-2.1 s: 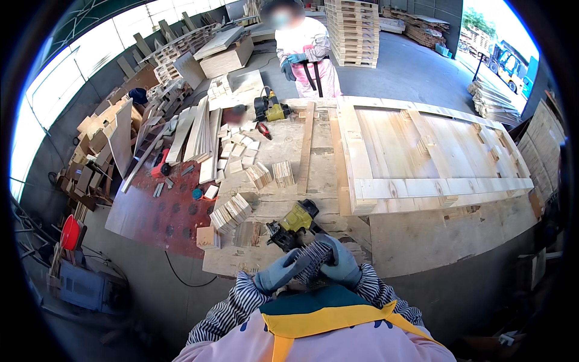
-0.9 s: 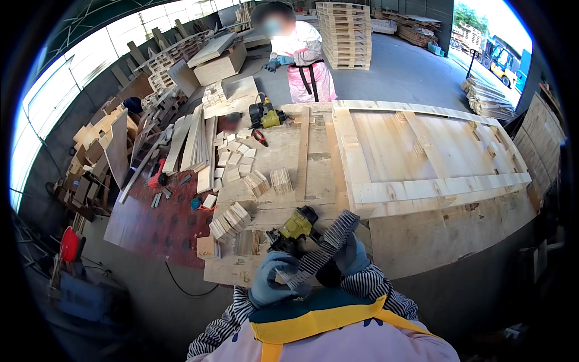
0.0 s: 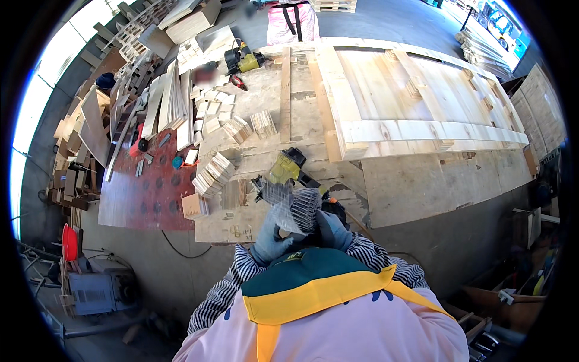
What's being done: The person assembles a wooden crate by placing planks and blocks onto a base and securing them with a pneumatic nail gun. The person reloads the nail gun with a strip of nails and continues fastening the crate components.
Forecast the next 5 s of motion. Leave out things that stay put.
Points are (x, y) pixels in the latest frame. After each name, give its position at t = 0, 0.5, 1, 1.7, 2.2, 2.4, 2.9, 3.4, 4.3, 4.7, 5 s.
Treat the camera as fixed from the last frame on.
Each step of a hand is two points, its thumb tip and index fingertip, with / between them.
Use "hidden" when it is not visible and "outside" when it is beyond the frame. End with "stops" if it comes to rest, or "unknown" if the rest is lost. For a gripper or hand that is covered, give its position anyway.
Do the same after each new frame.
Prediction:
coil of nails: (297, 208) (288, 210) (299, 216) (288, 229) (268, 223) (251, 216) (254, 216) (292, 222) (286, 231) (283, 189) (284, 195)
left hand: (301, 234)/(294, 201) (282, 217)/(283, 202) (282, 212)/(284, 201) (289, 231)/(296, 219) (243, 211)/(270, 204) (230, 207)/(250, 197) (234, 205)/(256, 199) (294, 232)/(301, 218) (285, 234)/(283, 212) (259, 182)/(259, 182) (259, 197)/(259, 197)
right hand: (304, 228)/(304, 214) (310, 221)/(310, 210) (305, 222)/(299, 202) (302, 232)/(303, 210) (329, 200)/(322, 198) (329, 212)/(325, 224) (335, 204)/(328, 211) (296, 203)/(293, 198) (298, 230)/(300, 223) (296, 198)/(308, 187) (292, 204)/(306, 191)

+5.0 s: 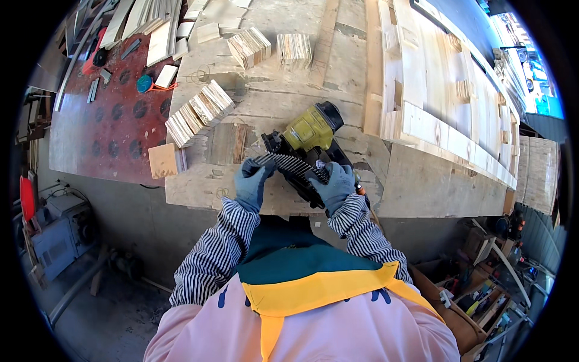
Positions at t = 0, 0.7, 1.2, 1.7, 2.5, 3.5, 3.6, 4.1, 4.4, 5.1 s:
coil of nails: (303, 167) (297, 169) (301, 174) (300, 173) (297, 174) (301, 178) (301, 178) (290, 164) (290, 165) (308, 180)
left hand: (269, 163)/(266, 162) (276, 162)/(274, 160) (285, 165)/(284, 165) (279, 157)/(283, 168) (285, 171)/(276, 173) (286, 172)/(276, 164) (285, 172)/(275, 164) (286, 172)/(275, 165) (287, 176)/(273, 159) (286, 174)/(272, 158)
right hand: (309, 180)/(328, 165) (308, 182)/(316, 163) (314, 185)/(320, 172) (315, 180)/(320, 172) (305, 192)/(311, 170) (316, 181)/(316, 167) (315, 182)/(315, 168) (301, 183)/(300, 169) (303, 182)/(302, 169) (355, 211)/(364, 196)

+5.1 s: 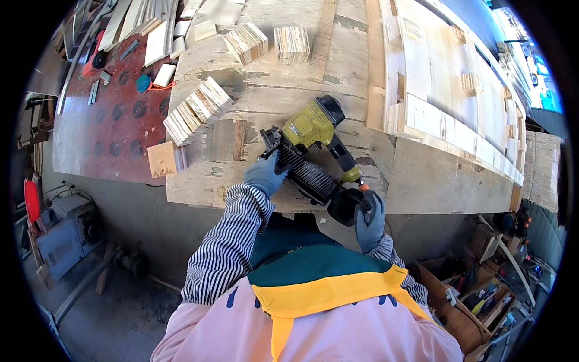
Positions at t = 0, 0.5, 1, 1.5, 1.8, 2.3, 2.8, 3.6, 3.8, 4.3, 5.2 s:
coil of nails: (310, 176) (309, 173) (286, 159) (286, 158) (286, 158) (286, 158) (286, 158) (286, 158) (286, 158) (286, 158) (307, 171)
yellow and black pneumatic nail gun: (310, 140) (310, 141) (310, 141) (310, 139) (311, 138) (310, 138) (310, 138) (311, 139) (310, 139) (312, 140) (320, 132)
left hand: (287, 170)/(273, 153) (289, 168)/(274, 149) (289, 170)/(276, 153) (273, 157)/(260, 141) (287, 156)/(286, 150) (282, 148)/(272, 139) (284, 150)/(274, 139) (281, 161)/(269, 139) (287, 165)/(277, 141) (284, 159)/(276, 138) (269, 190)/(264, 179)
right hand: (358, 208)/(367, 193) (373, 223)/(373, 217) (313, 189)/(322, 165) (303, 180)/(313, 158) (306, 175)/(312, 157) (306, 175)/(311, 158) (288, 157)/(311, 154) (316, 168)/(322, 157) (320, 181)/(324, 164) (393, 205)/(398, 201) (318, 181)/(320, 164)

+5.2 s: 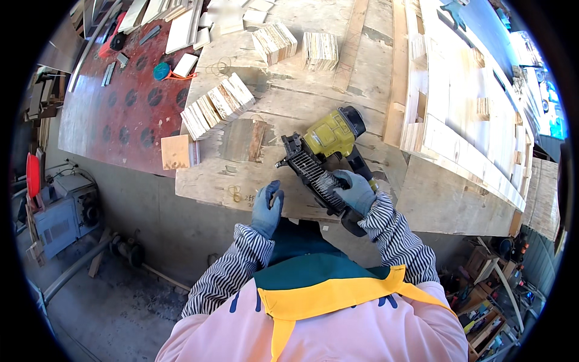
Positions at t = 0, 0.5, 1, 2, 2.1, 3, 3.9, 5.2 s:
coil of nails: (321, 179) (336, 180) (358, 214) (369, 231) (364, 226) (349, 233) (353, 257) (349, 239)
left hand: (281, 195)/(277, 183) (307, 197)/(305, 186) (339, 197)/(343, 176) (363, 263)/(370, 224) (349, 255)/(375, 214) (320, 249)/(353, 207) (344, 251)/(352, 230) (356, 264)/(354, 231)
right hand: (331, 190)/(334, 173) (349, 187)/(348, 169) (372, 232)/(375, 191) (410, 265)/(432, 231) (400, 276)/(432, 242) (413, 272)/(454, 241) (375, 273)/(377, 240) (369, 251)/(381, 225)

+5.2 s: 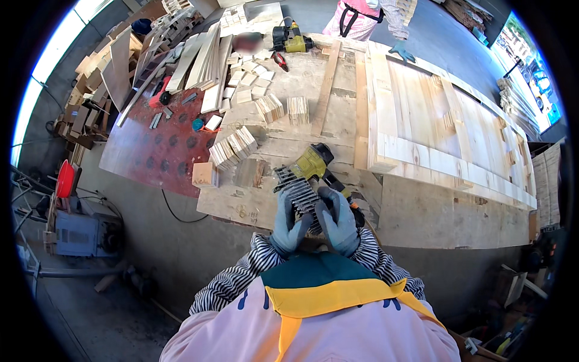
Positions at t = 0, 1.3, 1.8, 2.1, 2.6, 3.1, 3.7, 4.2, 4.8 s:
coil of nails: (303, 201) (307, 192) (306, 194) (305, 193) (302, 196) (300, 195) (301, 195) (296, 191) (311, 203)
left hand: (306, 213)/(301, 187) (293, 210)/(290, 202) (293, 213)/(289, 204) (295, 215)/(289, 202) (288, 211)/(285, 208) (291, 194)/(291, 202) (289, 191)/(293, 200) stops
right hand: (321, 211)/(326, 190) (311, 207)/(316, 191) (309, 206)/(315, 192) (308, 208)/(316, 193) (310, 203)/(315, 198) (313, 200)/(318, 196) (312, 202)/(318, 196) (302, 206)/(300, 195) (356, 221)/(363, 207)

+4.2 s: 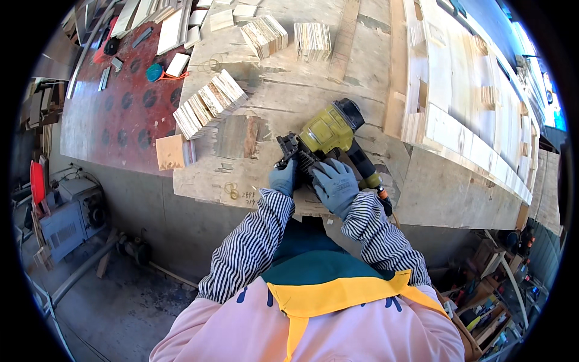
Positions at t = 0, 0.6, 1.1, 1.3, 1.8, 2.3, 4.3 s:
coil of nails: (308, 165) (326, 178) (326, 177) (318, 173) (307, 165) (303, 163) hidden
left hand: (293, 156)/(293, 164) (292, 153)/(294, 161) (291, 152)/(293, 164) (289, 153)/(290, 162) (296, 155)/(297, 165) (280, 165)/(274, 162) (287, 185)/(293, 187)
right hand: (316, 187)/(314, 170) (384, 214)/(395, 199) (395, 230)/(392, 225) (390, 222)/(384, 207) (323, 189)/(322, 173) (323, 180)/(327, 160) (344, 161)/(348, 160)

